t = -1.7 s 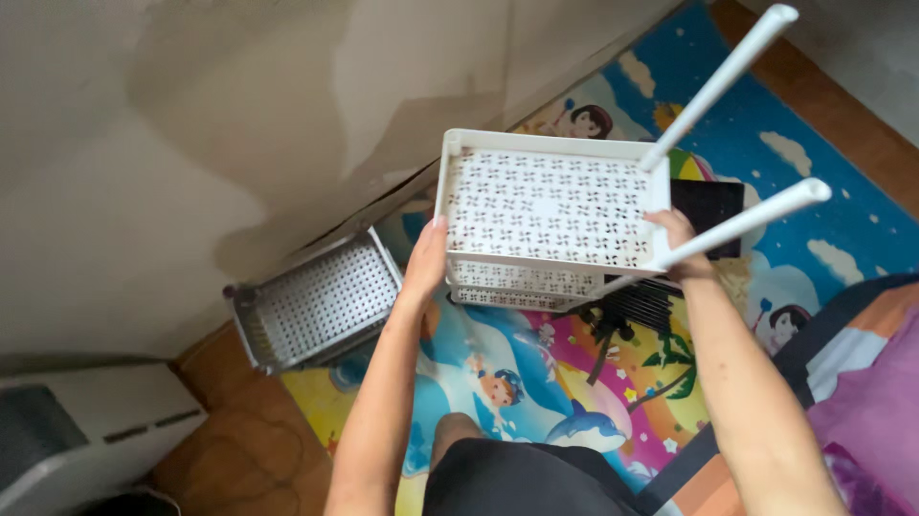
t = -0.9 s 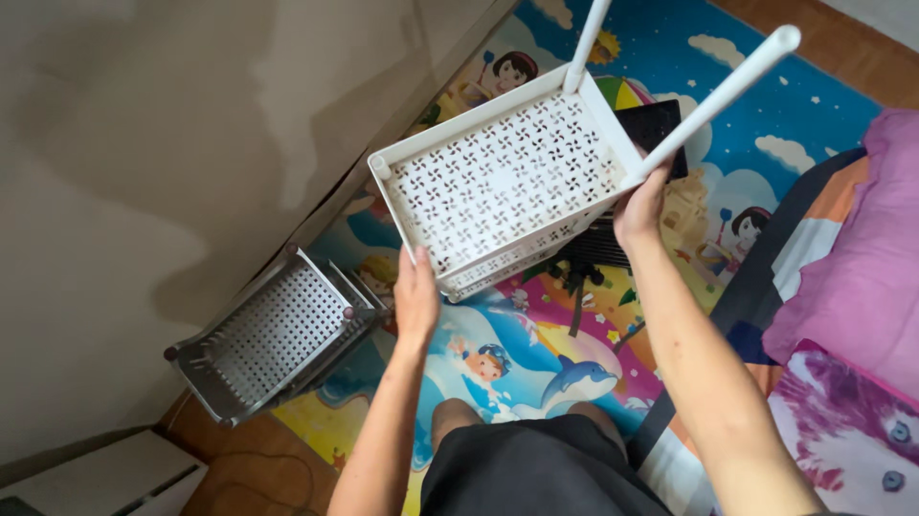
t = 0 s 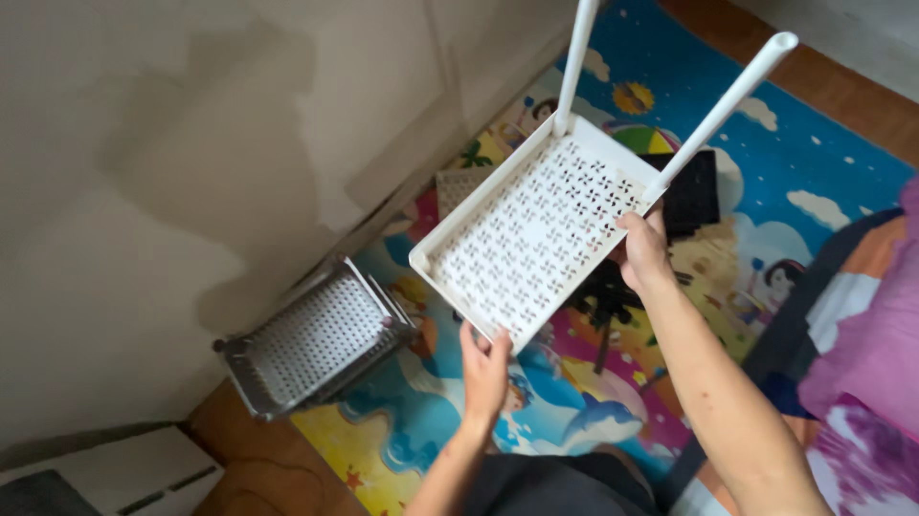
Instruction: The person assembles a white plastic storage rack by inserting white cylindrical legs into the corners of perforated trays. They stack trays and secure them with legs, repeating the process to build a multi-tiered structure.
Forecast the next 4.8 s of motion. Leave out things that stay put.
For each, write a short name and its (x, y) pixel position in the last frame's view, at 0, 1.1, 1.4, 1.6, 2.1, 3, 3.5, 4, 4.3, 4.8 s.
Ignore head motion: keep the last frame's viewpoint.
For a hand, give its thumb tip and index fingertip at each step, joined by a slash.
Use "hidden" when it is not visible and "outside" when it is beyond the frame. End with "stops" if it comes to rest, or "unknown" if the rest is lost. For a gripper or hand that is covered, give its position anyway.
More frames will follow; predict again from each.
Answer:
white tiered storage rack: (534, 234) (391, 237) (382, 232) (393, 228) (386, 221) stops
white cylindrical leg: hidden hidden (531, 229) (531, 229) (531, 229) (531, 229) (541, 228) (555, 257) (600, 272) (586, 268)
left hand: (501, 331)/(479, 312) (358, 283)/(366, 273) (348, 281)/(355, 266) (350, 274)/(356, 264) (475, 310)/(472, 300) (519, 242)/(520, 231) (540, 253)/(543, 257) (555, 289)/(560, 285) (564, 330)/(567, 317) (515, 339)/(514, 315)
right hand: (620, 220)/(633, 182) (467, 227)/(451, 206) (455, 214)/(440, 190) (459, 212)/(449, 193) (554, 286)/(553, 281) (518, 323)/(534, 291) (514, 310)/(525, 287) (594, 231)/(578, 217) (637, 234)/(631, 200) (666, 237)/(684, 187)

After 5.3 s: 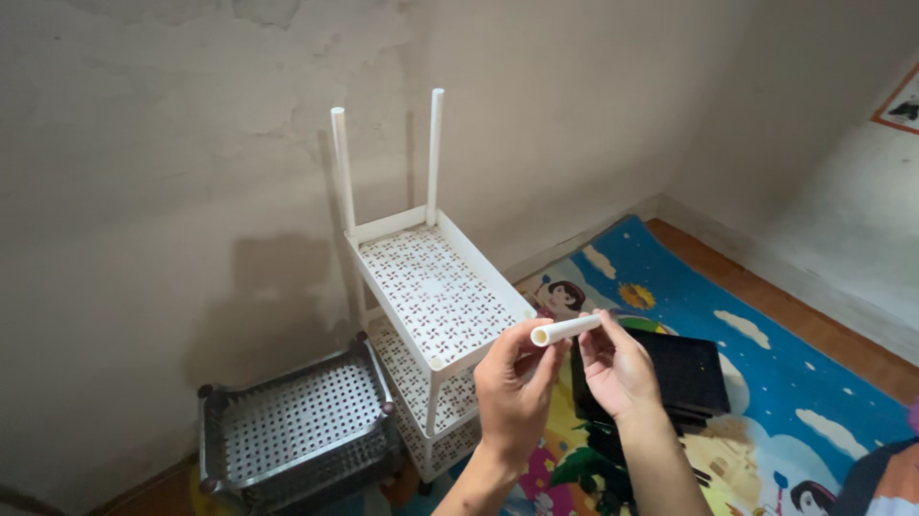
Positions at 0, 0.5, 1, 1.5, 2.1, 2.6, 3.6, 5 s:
white tiered storage rack: (435, 318) (455, 294) (447, 306) (447, 299) (452, 298) (473, 294) stops
white cylindrical leg: (567, 330) (606, 261) (586, 254) (564, 245) (562, 261) (579, 221) stops
white cylindrical leg: (515, 370) (515, 370) (515, 370) (515, 370) (515, 370) (515, 370) (510, 375) (661, 364)
left hand: (561, 341)/(551, 323) (503, 331)/(496, 317) (540, 329)/(530, 309) (539, 331)/(528, 336) (539, 333)/(530, 335) (526, 348)/(531, 340) (539, 399)/(537, 380) (592, 344)/(577, 307)
right hand: (609, 313)/(599, 313) (684, 208)/(711, 179) (678, 198)/(623, 219) (619, 179)/(597, 230) (594, 194)/(574, 222) (599, 304)/(592, 297) (556, 499)/(578, 475) (754, 403)/(732, 396)

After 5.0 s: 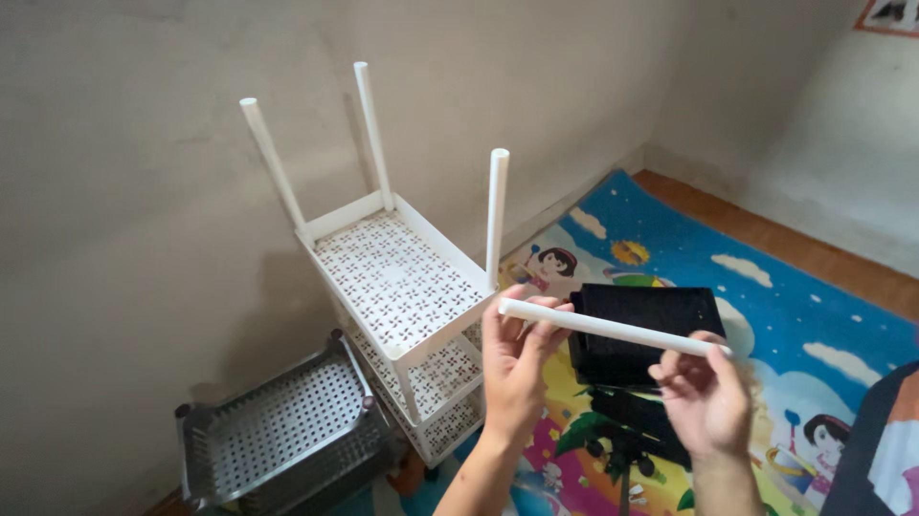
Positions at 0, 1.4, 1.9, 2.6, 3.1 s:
white tiered storage rack: (405, 304) (404, 277) (402, 292) (400, 286) (392, 278)
white cylindrical leg: (615, 330) (524, 250) (444, 276) (423, 295) (416, 282)
left hand: (543, 322)/(526, 287) (455, 343)/(457, 323) (407, 338)/(428, 335) (409, 340)/(428, 338) (405, 336)/(424, 331)
right hand: (715, 348)/(694, 346) (544, 210)/(521, 184) (478, 223)/(445, 212) (458, 250)/(427, 294) (445, 225)/(420, 271)

